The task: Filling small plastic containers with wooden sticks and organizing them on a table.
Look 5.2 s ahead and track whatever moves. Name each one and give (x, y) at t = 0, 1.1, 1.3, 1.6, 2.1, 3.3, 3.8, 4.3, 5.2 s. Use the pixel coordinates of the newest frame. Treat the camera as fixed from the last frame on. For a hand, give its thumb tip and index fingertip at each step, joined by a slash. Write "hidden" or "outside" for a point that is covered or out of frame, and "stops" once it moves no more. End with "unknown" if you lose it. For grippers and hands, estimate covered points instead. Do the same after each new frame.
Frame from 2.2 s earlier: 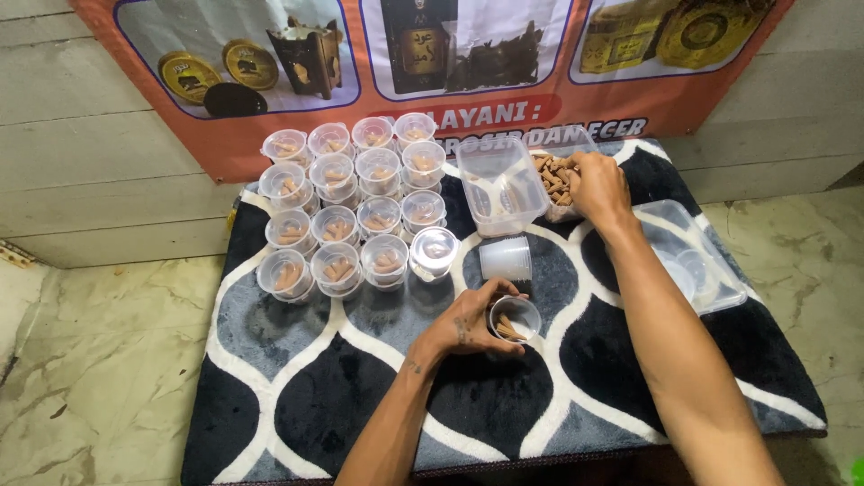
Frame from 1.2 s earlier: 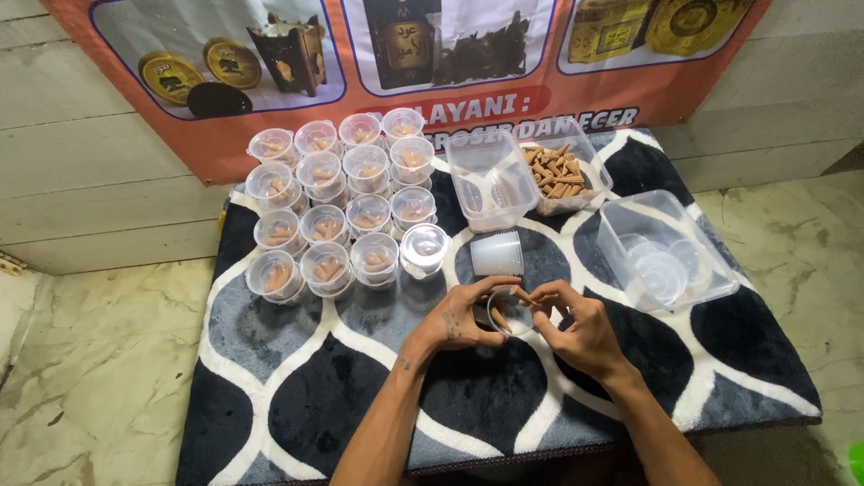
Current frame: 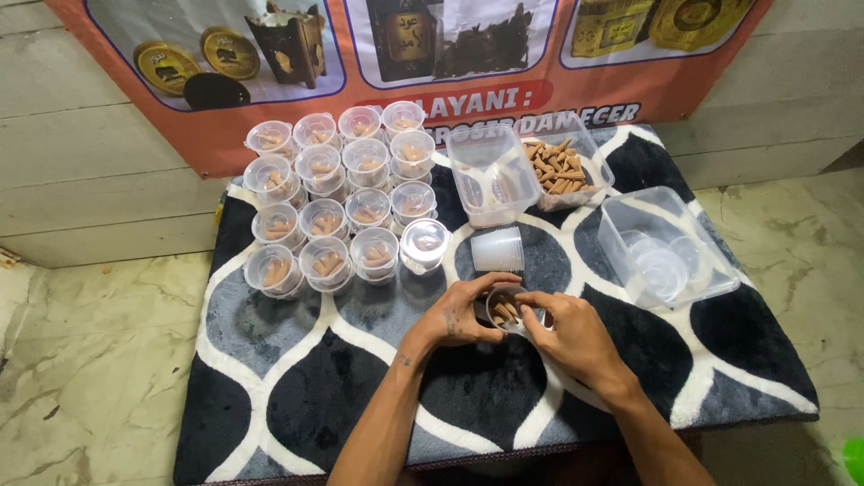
brown cone-shaped wooden stick: hidden hidden hidden hidden hidden (544, 188) (504, 312) stops
right hand: (520, 309)/(514, 302) (556, 176)/(551, 172) (544, 186)/(548, 180) (549, 189)/(547, 185) (570, 175)/(571, 175) (546, 181)/(545, 170) (509, 304)/(504, 300) (513, 303)/(508, 301) (651, 279)/(662, 262)

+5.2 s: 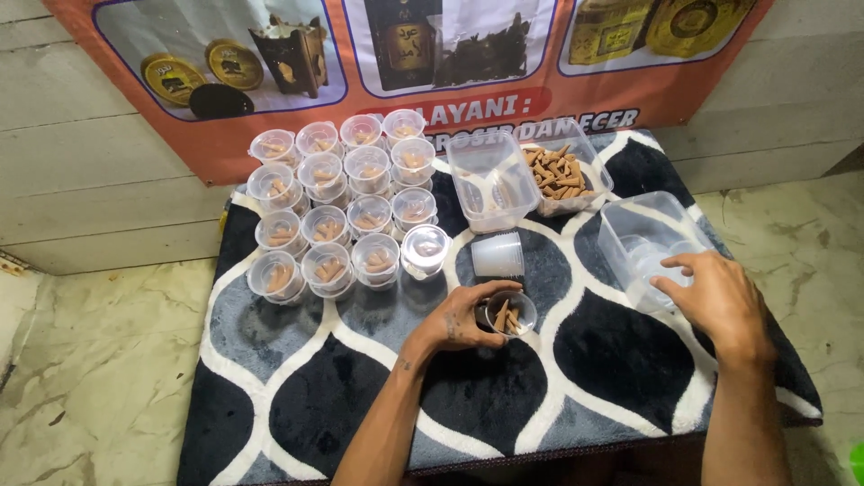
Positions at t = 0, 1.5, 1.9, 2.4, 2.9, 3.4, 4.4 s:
round clear plastic lid: hidden hidden (706, 250) (555, 294) (524, 310) (515, 320) (509, 316)
left hand: (505, 344)/(522, 286) (506, 343)/(522, 286) (504, 343)/(522, 286) (518, 351)/(519, 286) (523, 359)/(518, 289) (521, 358)/(514, 291) (516, 354)/(511, 293)
right hand: (652, 282)/(663, 266) (664, 269)/(665, 262) (693, 233)/(695, 235) (574, 284)/(568, 273) (544, 301)/(535, 281) (529, 307)/(533, 308) (509, 314)/(535, 310)

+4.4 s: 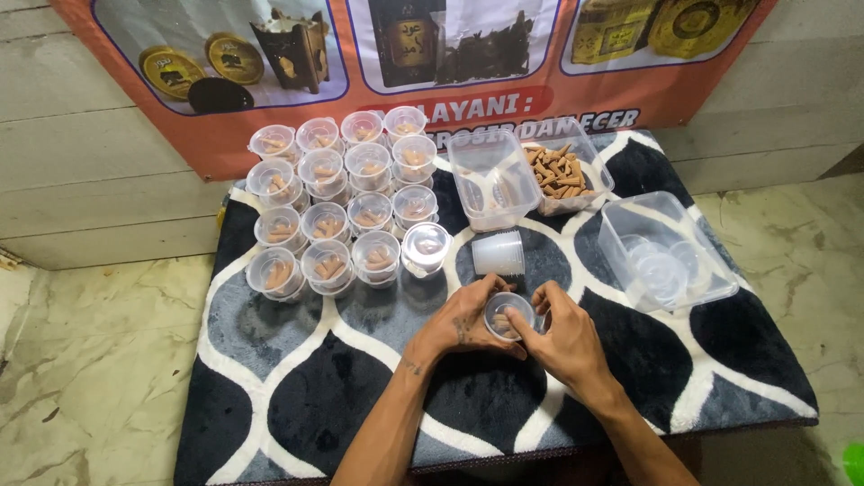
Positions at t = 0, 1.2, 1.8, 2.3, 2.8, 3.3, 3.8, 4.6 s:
left hand: (516, 353)/(511, 292) (510, 307)/(516, 287) stops
right hand: (509, 314)/(535, 310) (505, 320)/(508, 290) (522, 290)/(505, 292) (519, 292)/(506, 302) (517, 289)/(507, 305) (530, 294)/(503, 290) (524, 298)/(502, 277) (525, 292)/(502, 289)

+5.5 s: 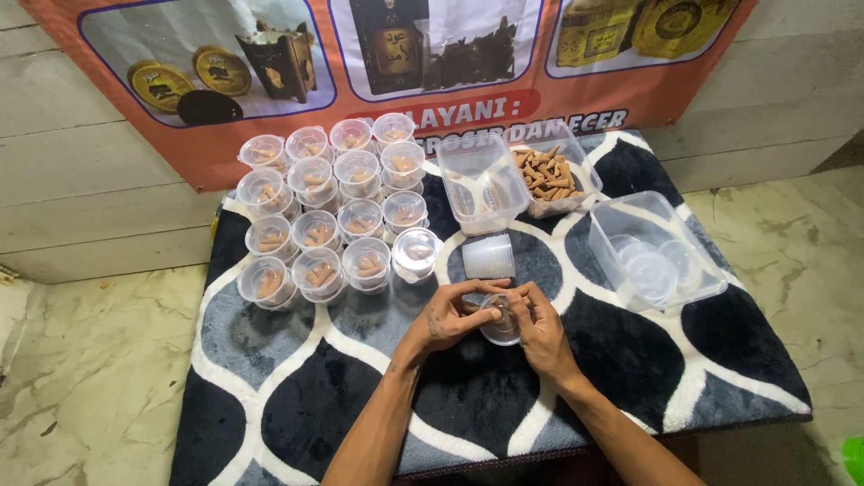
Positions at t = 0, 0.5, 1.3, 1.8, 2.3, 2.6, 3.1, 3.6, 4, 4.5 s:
small clear plastic cup: (502, 320) (503, 321) (484, 345) (442, 372) (259, 238) (256, 226) stops
round clear plastic lid: (502, 319) (503, 319) (484, 344) (442, 370) (256, 235) (253, 222) stops
left hand: (502, 311)/(507, 290) (502, 311)/(508, 291) (495, 325)/(504, 317) (450, 354)/(459, 338) (246, 224)/(240, 227) (237, 210)/(230, 220) (241, 215)/(233, 217) (226, 199)/(207, 207) (260, 225)/(234, 213) (261, 221)/(234, 212)
right hand: (505, 294)/(498, 306) (504, 294)/(497, 306) (563, 276)/(523, 301) (559, 277)/(524, 301) (551, 279)/(520, 302) stops

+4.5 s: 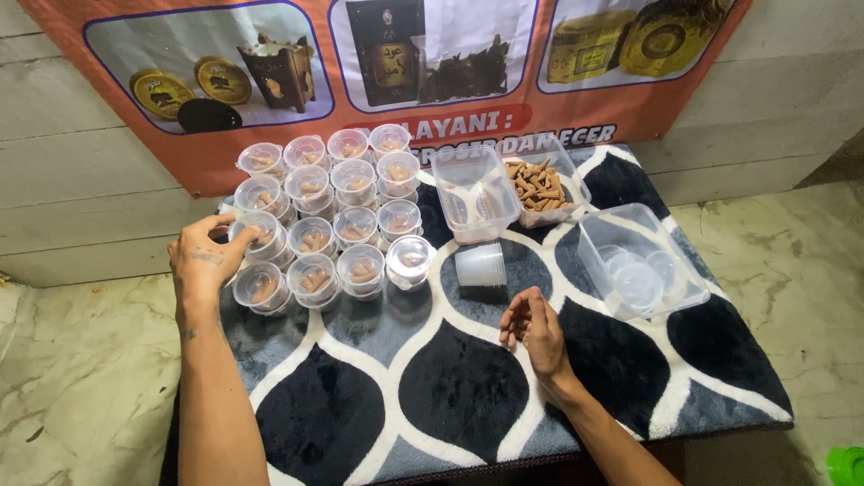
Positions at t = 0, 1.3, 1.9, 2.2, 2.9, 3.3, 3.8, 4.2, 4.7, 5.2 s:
small clear plastic cup: hidden hidden hidden hidden hidden hidden (502, 270) (506, 264) (518, 262) (531, 280)
left hand: (260, 227)/(233, 218) (494, 298)/(497, 251) (487, 289)/(497, 255) (492, 286)/(487, 253) (495, 287)/(491, 262) (500, 296)/(489, 262) (496, 295)/(489, 260) (489, 294)/(485, 258) (490, 294)/(486, 257) (524, 319)/(502, 265)
right hand: (537, 287)/(509, 308) (511, 298)/(506, 296) (503, 287)/(500, 279) (507, 280)/(493, 283) (503, 281)/(493, 287) (504, 281)/(494, 284) (503, 282)/(498, 284) (515, 274)/(511, 277) (531, 269)/(525, 267) (561, 287)/(551, 297)

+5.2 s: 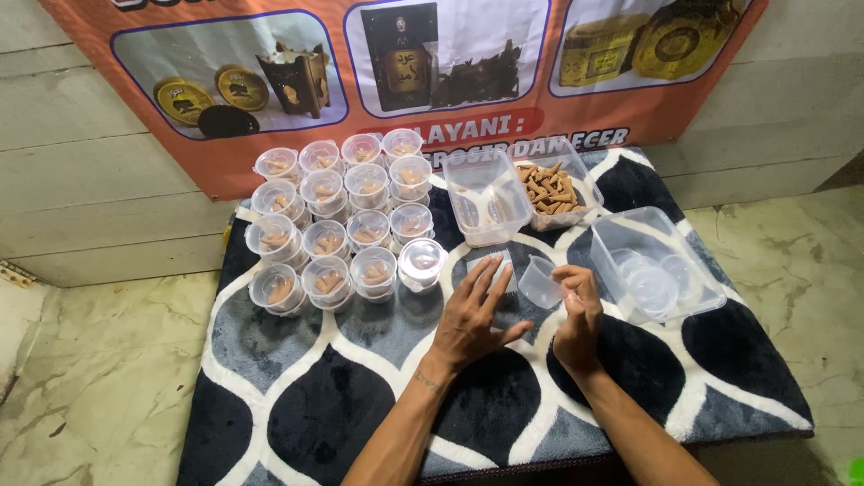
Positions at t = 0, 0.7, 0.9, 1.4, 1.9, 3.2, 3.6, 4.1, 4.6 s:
small clear plastic cup: (541, 282) (507, 315) (516, 329) (521, 342) (517, 341) (514, 327) stops
brown cone-shaped wooden stick: hidden hidden hidden hidden hidden (530, 236) (511, 331) stops
left hand: (535, 321)/(513, 267) (527, 340)/(507, 274) (531, 358)/(527, 299) (530, 376)/(536, 314) (530, 378)/(537, 313) (531, 363)/(529, 298) stops
right hand: (572, 289)/(562, 300) (525, 331)/(526, 330) (549, 319)/(540, 313) (551, 275)/(546, 283) (558, 190)/(551, 183) (541, 243)/(533, 234) (525, 333)/(515, 329) (526, 340)/(523, 340) (521, 338)/(520, 341)

